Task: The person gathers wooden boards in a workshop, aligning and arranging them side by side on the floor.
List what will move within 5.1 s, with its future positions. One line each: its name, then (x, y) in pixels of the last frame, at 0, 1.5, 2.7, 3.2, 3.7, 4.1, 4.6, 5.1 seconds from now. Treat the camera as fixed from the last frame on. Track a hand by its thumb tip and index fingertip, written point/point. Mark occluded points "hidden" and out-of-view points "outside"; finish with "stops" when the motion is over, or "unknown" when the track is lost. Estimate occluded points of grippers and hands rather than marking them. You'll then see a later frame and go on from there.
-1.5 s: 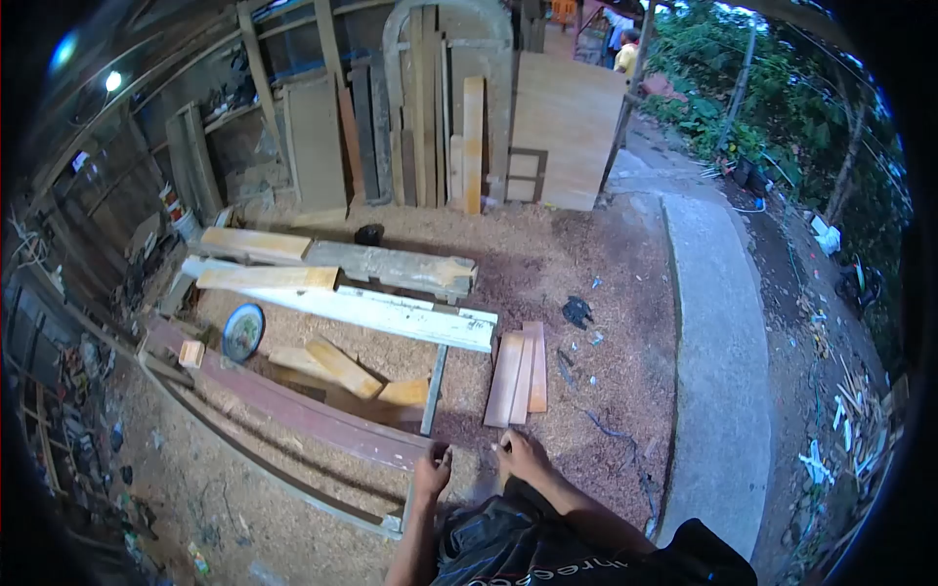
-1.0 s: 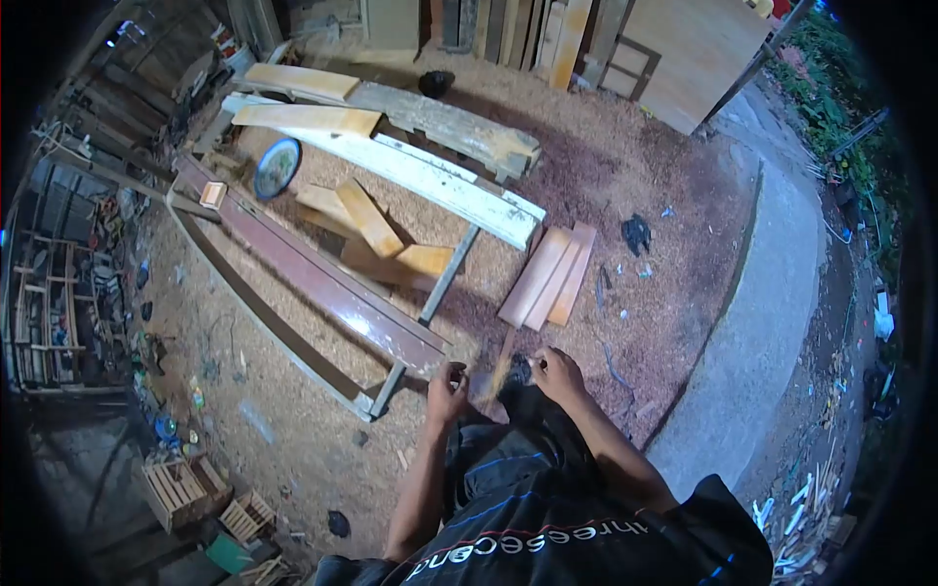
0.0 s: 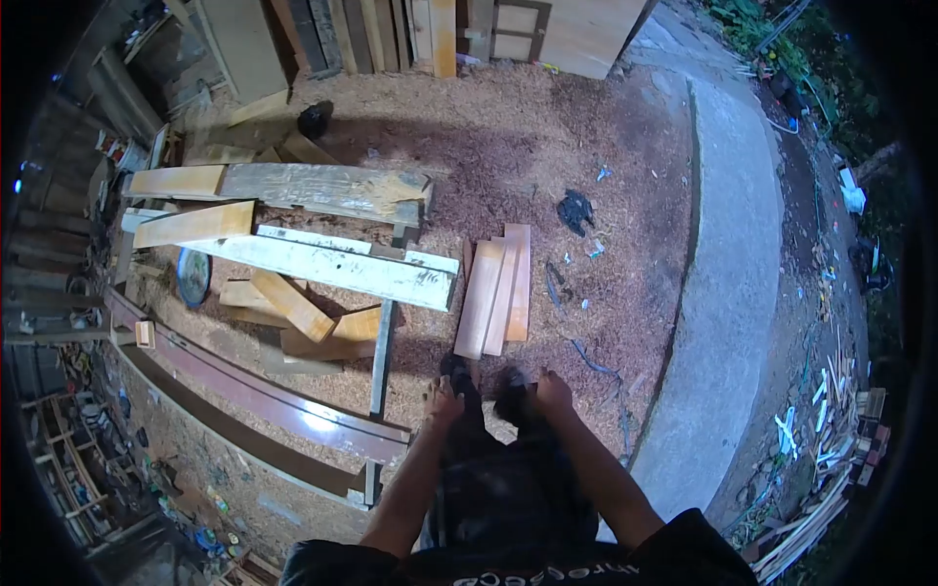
pale wooden board with orange end: (479, 299) (481, 294) (522, 189) (514, 154) (509, 99) (494, 99) (483, 104) (485, 103)
pinkish wooden board: (503, 297) (515, 294) (596, 210) (587, 157) (559, 107) (528, 105) (510, 106) (508, 104)
left hand: (462, 393)/(445, 375) (494, 311)/(464, 295) (540, 199)/(501, 184) (532, 157)/(496, 148) (525, 98)/(497, 91) (508, 98)/(484, 92) (495, 105)/(476, 97) (492, 100)/(473, 96)
right hand: (529, 387)/(542, 374) (523, 295)/(528, 294) (609, 197)/(609, 210) (600, 145)/(599, 159) (570, 98)/(570, 110) (539, 95)/(539, 106) (519, 98)/(523, 101) (517, 97)/(518, 99)

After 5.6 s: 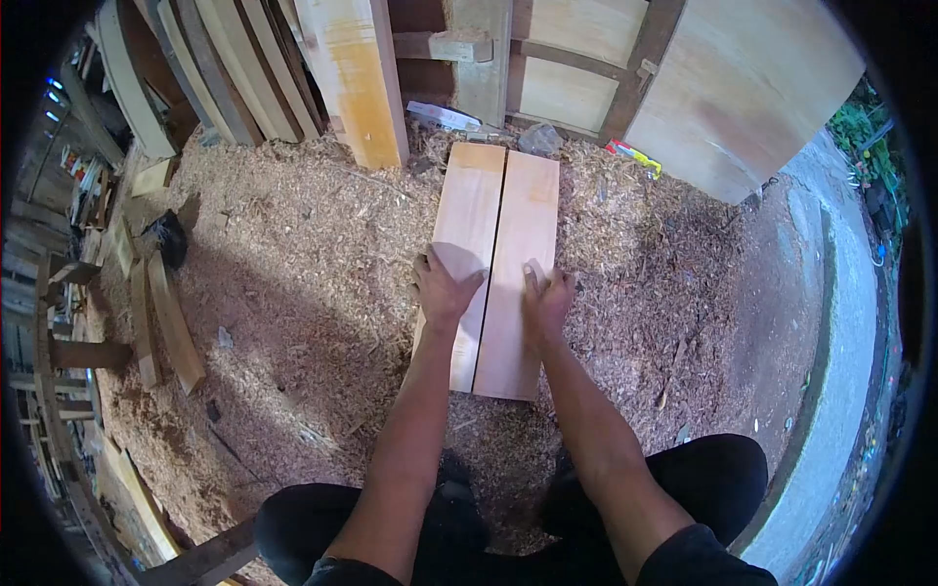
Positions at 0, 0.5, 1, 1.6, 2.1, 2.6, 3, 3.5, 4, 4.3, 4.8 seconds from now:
pink board with orange stains: outside outside outside outside outside outside outside outside (379, 552) (378, 522) (346, 492)
left hand: (482, 276)/(425, 248) (486, 273)/(425, 247) (490, 274)/(452, 239) (486, 267)/(454, 229) (404, 277)/(376, 258) (277, 484)/(252, 472) outside outside (406, 559)/(350, 545) (405, 548)/(347, 530) (357, 541)/(302, 506)
right hand: (528, 271)/(548, 273) (529, 266)/(548, 262) (514, 275)/(555, 261) (515, 262)/(554, 248) (410, 263)/(421, 231) (299, 489)/(280, 462) outside/(363, 581) outside (418, 538)/(346, 530) (419, 490)/(355, 483) (406, 469)/(334, 443)

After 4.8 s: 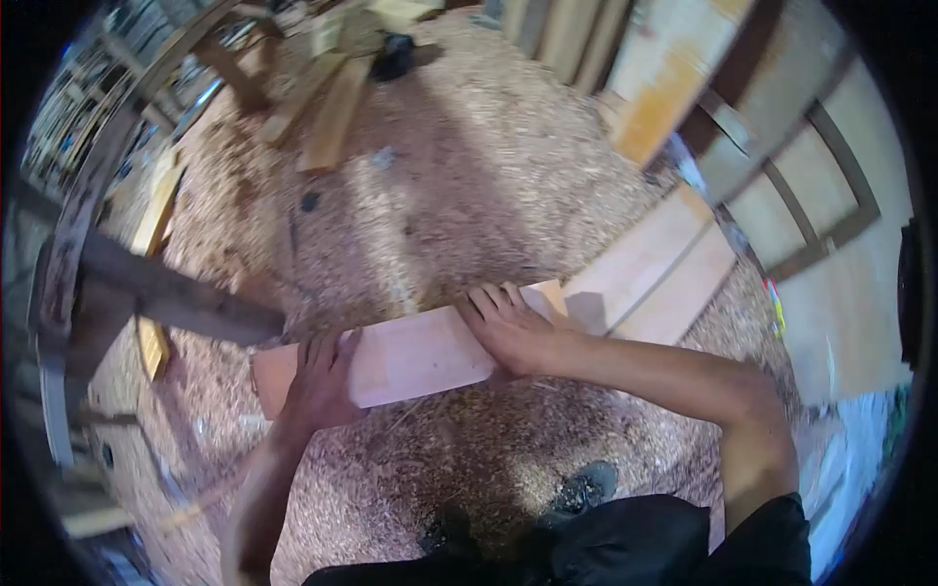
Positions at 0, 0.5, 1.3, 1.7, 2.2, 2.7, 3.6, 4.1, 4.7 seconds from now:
pink board with orange stains: (416, 353) (620, 318) (701, 355) (699, 350) (705, 346) (718, 310) stops
left hand: (366, 408)/(355, 331) (609, 328)/(669, 285) (664, 323)/(672, 285) (663, 325)/(673, 289) (659, 323)/(668, 287) (561, 317)/(550, 283) (194, 408)/(209, 388) (247, 130)/(246, 148) (252, 105)/(247, 120)
right hand: (499, 376)/(465, 299) (658, 398)/(700, 332) (684, 358)/(705, 381) (685, 359)/(714, 368) (686, 361)/(716, 361) (627, 360)/(642, 336) (356, 426)/(437, 388) (375, 86)/(405, 83) (311, 70)/(337, 66)

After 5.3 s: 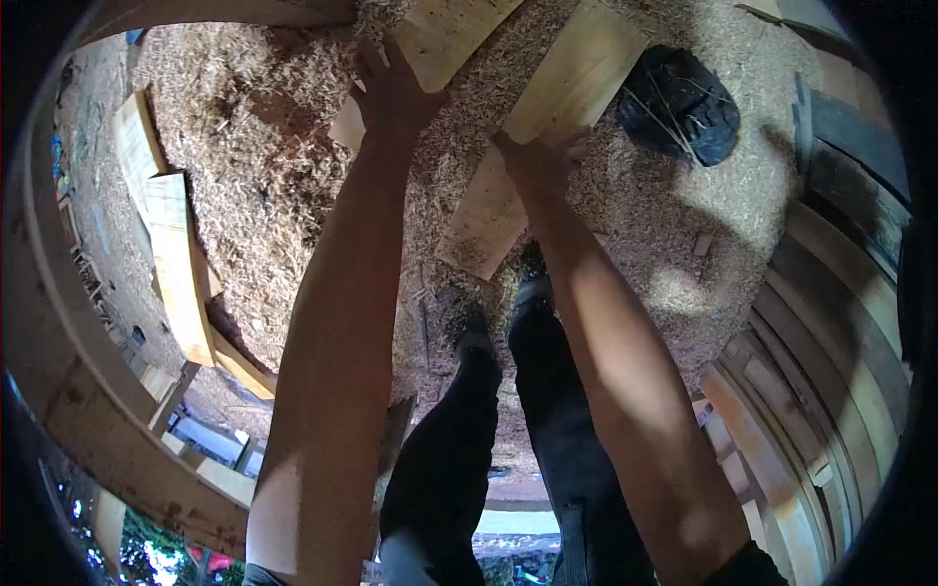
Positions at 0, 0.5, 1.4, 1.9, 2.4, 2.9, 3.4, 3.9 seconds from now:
yellow speckled wooden board: (427, 51) (444, 57) (536, 439) (576, 490) (600, 528) (597, 542) (621, 512) (630, 468)
yellowish tan wooden board: (539, 139) (545, 136) (624, 404) (637, 469) (621, 514) (598, 536) (610, 514) (632, 461)
left hand: (445, 91)/(387, 37) (462, 104)/(400, 41) (549, 528)/(458, 459) (560, 529)/(515, 517) (560, 551)/(548, 556) (562, 560)/(559, 561) (589, 532)/(595, 530) (605, 487)/(610, 485)
right hand: (497, 134)/(585, 136) (500, 131)/(595, 147) (577, 435)/(677, 416) (611, 488)/(673, 477) (607, 527)/(643, 519) (591, 545)/(610, 541) (609, 516)/(616, 517) (632, 459)/(637, 466)

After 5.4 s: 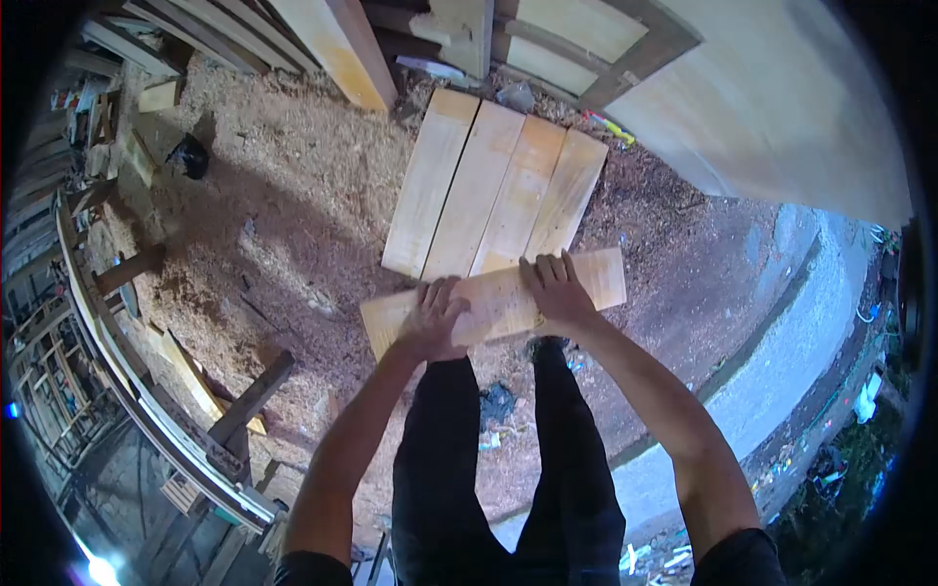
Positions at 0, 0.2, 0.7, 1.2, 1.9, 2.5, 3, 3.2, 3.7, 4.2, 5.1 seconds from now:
yellow speckled wooden board: (494, 303) (479, 291) (427, 229) (424, 188) stops
left hand: (461, 342)/(466, 302) (445, 331)/(452, 286) (424, 280)/(383, 236) (423, 224)/(388, 203) (434, 222)/(390, 198) (431, 223)/(389, 198) (393, 273)/(372, 263) (342, 340)/(331, 327) (260, 477)/(251, 461) (332, 578)/(318, 563) outside
right hand: (537, 315)/(529, 258) (520, 312)/(514, 254) (435, 206)/(415, 188) (428, 162)/(405, 154) (434, 159)/(408, 152) (432, 158)/(402, 153) (420, 224)/(423, 215) (364, 292)/(375, 287) (256, 463)/(258, 447) (324, 569)/(326, 558) (274, 585)/(269, 577)

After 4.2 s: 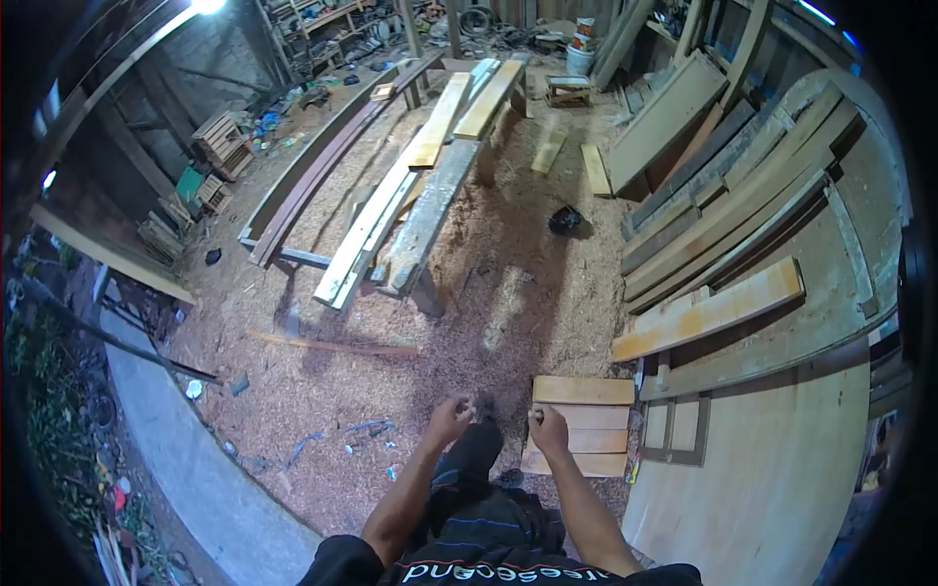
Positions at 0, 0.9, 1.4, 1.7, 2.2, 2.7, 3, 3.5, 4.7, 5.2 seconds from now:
yellow-orange wooden board: hidden (386, 208) (386, 208) (386, 208) (386, 208) (386, 208) (386, 208) (386, 208) (396, 220) (397, 226)
left hand: (472, 410)/(467, 397) (344, 369)/(341, 364) (289, 349)/(289, 349) (268, 306)/(269, 307) (256, 254)/(257, 254) (251, 221)/(255, 221) (267, 215)/(271, 217) (298, 207)/(298, 209) (375, 230)/(365, 234) (375, 232)/(368, 230)
right hand: (531, 411)/(537, 411) (388, 345)/(397, 342) (335, 302)/(343, 300) (314, 263)/(321, 263) (291, 232)/(300, 230) (282, 222)/(290, 222) (293, 220)/(302, 219) (322, 212)/(334, 212) (382, 231)/(403, 222) (385, 227)/(405, 233)

